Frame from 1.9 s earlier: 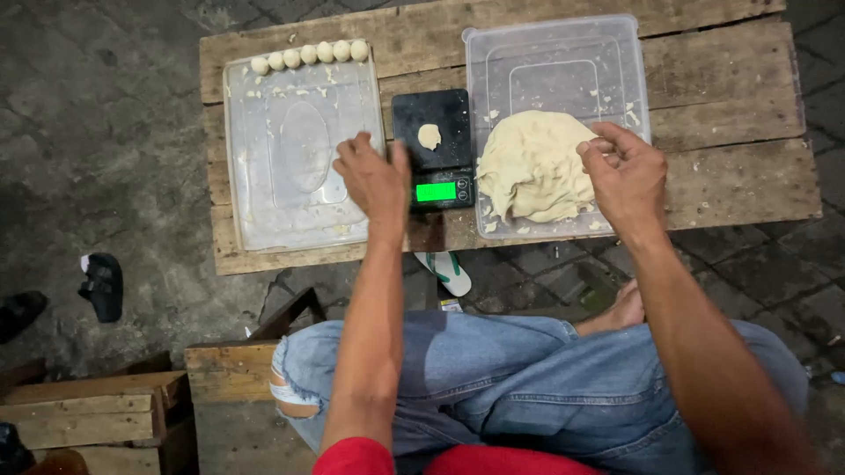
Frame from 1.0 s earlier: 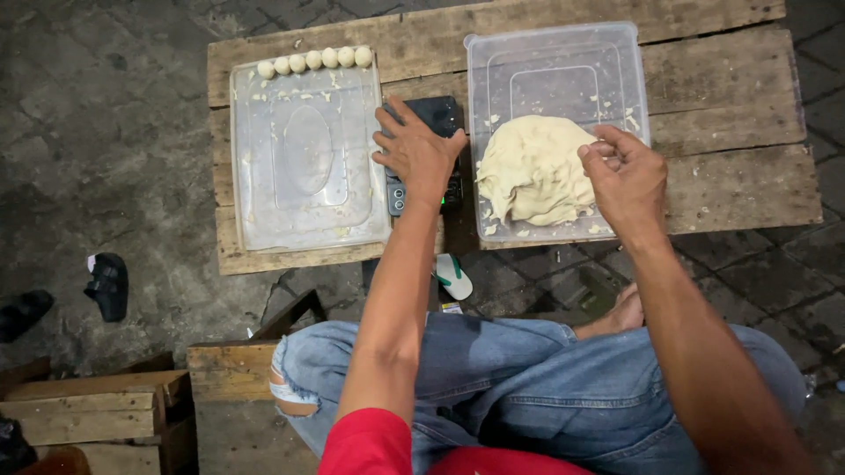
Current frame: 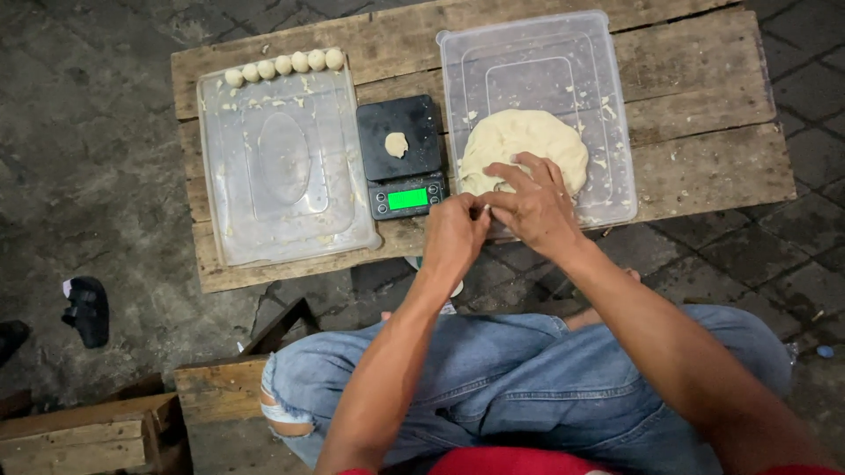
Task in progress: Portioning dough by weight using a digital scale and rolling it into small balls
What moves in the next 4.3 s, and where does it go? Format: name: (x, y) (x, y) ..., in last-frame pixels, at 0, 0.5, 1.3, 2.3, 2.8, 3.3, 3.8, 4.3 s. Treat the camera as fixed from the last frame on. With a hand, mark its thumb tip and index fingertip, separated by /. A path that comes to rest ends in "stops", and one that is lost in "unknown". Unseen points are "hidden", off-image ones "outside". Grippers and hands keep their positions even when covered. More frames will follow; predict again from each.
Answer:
left hand: (488, 214)/(486, 211) (428, 170)/(432, 165) (386, 141)/(383, 133) (488, 212)/(487, 215) (486, 202)/(474, 194) (479, 204)/(482, 203) (474, 212)/(480, 209) (392, 137)/(388, 132)
right hand: (493, 207)/(488, 202) (495, 208)/(487, 172) (512, 188)/(508, 154) (523, 178)/(521, 152) (520, 180)/(515, 161) (498, 204)/(488, 186) (495, 197)/(491, 189) (500, 193)/(492, 172)

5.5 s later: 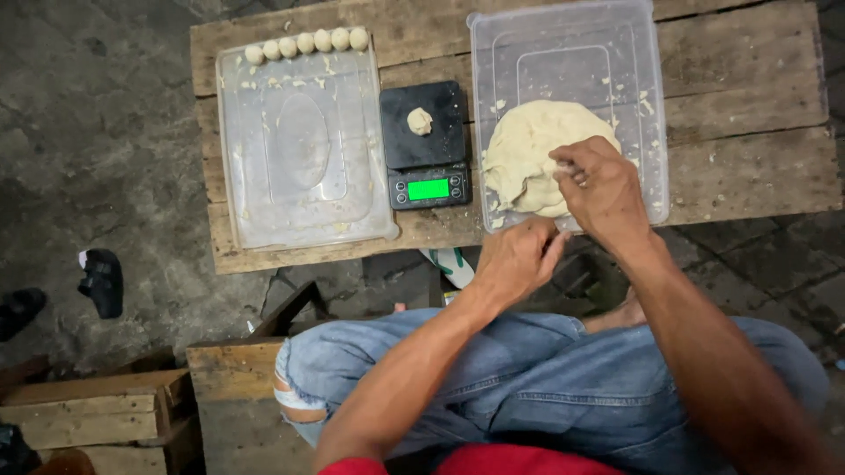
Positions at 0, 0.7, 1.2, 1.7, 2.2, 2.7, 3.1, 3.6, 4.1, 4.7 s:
small dough ball: (420, 121) (420, 121) (420, 121) (420, 121) (420, 121) (420, 121) (420, 121) (420, 121) (441, 135) (524, 181)
left hand: (564, 238)/(548, 244) (518, 203)/(505, 190) (515, 212)/(517, 209) (412, 122)/(411, 115) (387, 111)/(383, 109) (541, 229)/(536, 225) (521, 213)/(522, 210) (416, 123)/(407, 114) (444, 138)/(437, 130) (524, 191)/(520, 172)
right hand: (557, 175)/(554, 158) (537, 191)/(528, 175) (524, 195)/(518, 188) (531, 197)/(525, 186) (541, 182)/(541, 174) (540, 205)/(546, 213) (541, 207)/(539, 205) (544, 206)/(537, 197) (551, 191)/(545, 168) (531, 191)/(537, 170)

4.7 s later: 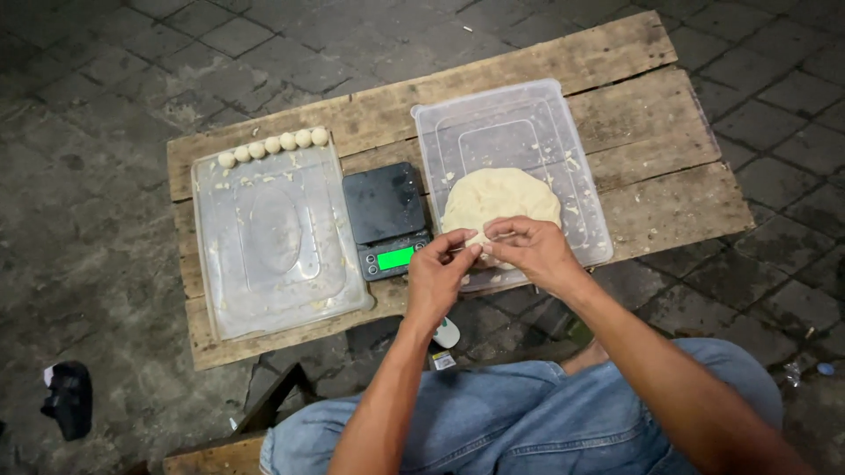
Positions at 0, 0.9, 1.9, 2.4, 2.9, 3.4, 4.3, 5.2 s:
small dough ball: (477, 241) (476, 233) (491, 229) (473, 233) (485, 249) (486, 235) (470, 241) (472, 278)
left hand: (479, 250)/(473, 234) (472, 241)/(469, 231) (488, 246)/(473, 212) (477, 236)/(465, 228) (471, 244)/(486, 250) (488, 245)/(477, 226) (469, 241)/(462, 236) (466, 242)/(485, 249)
right hand: (485, 249)/(488, 229) (486, 242)/(483, 226) (510, 225)/(510, 215) (483, 255)/(484, 227) (493, 255)/(491, 234) (496, 232)/(500, 230) (479, 252)/(476, 242) (452, 298)/(452, 248)

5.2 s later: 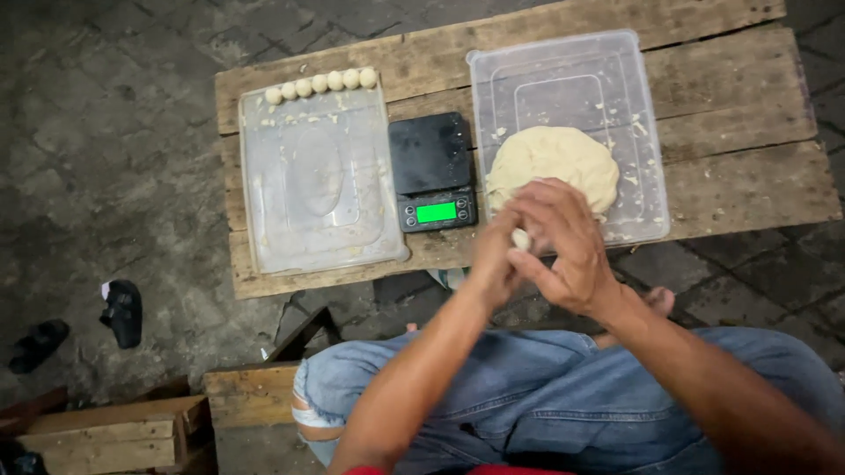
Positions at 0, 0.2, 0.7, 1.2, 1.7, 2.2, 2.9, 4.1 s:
small dough ball: (522, 239) hidden hidden hidden hidden hidden (515, 257) (256, 100)
left hand: (515, 203)/(534, 213) (514, 209)/(535, 217) (501, 193)/(530, 196) (505, 188)/(544, 185) (529, 222)/(552, 201) (478, 183)/(530, 158) (498, 193)/(529, 176) (254, 108)/(248, 92)
right hand: (503, 255)/(509, 203) (511, 252)/(501, 195) (493, 301)/(482, 245) (472, 299)/(452, 248) (514, 243)/(500, 189) (483, 296)/(471, 250) (495, 273)/(481, 212) (561, 184)/(569, 143)

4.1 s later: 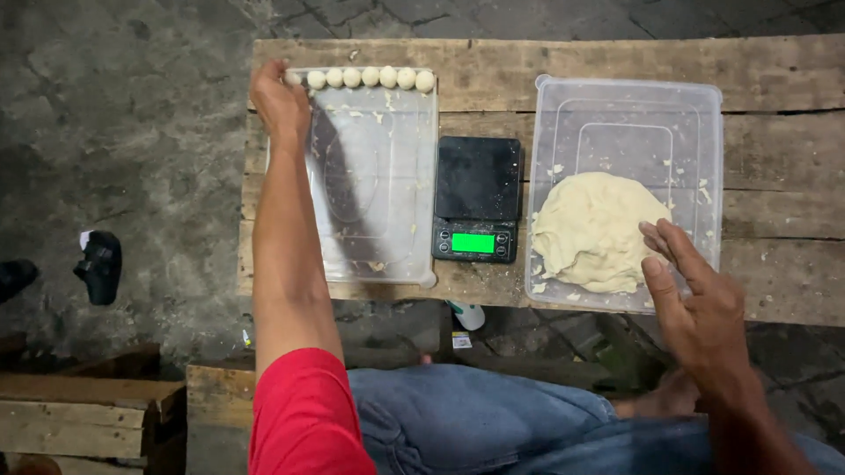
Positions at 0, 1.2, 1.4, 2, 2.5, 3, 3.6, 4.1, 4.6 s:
small dough piece: hidden hidden hidden hidden (568, 264) (573, 278) (594, 254) (613, 267) (612, 264)
left hand: (289, 87)/(287, 67) (504, 207)/(508, 202) (556, 263)/(556, 242) (569, 274)/(569, 254) (566, 274)/(569, 265) (576, 291)/(573, 277) (593, 261)/(585, 241) (624, 285)/(637, 273) (623, 277)/(629, 272)
right hand: (648, 266)/(662, 219) (652, 254)/(651, 251) (633, 265)/(632, 250) (594, 291)/(593, 244) (592, 272)/(590, 256) (604, 266)/(591, 257) (632, 257)/(619, 237) (624, 268)/(621, 253) (620, 266)/(620, 255)

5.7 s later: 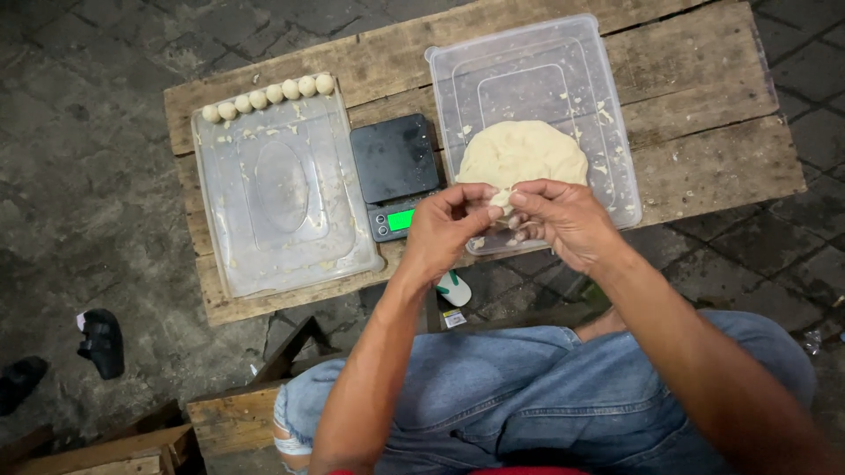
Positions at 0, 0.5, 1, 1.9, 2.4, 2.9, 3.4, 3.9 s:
small dough piece: (502, 201) (503, 198) (494, 202) (398, 162) stops
left hand: (499, 211)/(492, 189) (495, 208)/(490, 189) (488, 208)/(485, 188) (402, 163)/(390, 152) (395, 160)/(383, 141) (482, 220)/(487, 212) (492, 232)/(495, 223) (401, 164)/(394, 158)
right hand: (515, 200)/(511, 193) (514, 192)/(514, 194) (512, 197)/(512, 194) (515, 193)/(519, 174) (520, 193)/(519, 174) (514, 212)/(508, 191) (507, 212)/(498, 201) (504, 211)/(501, 196)

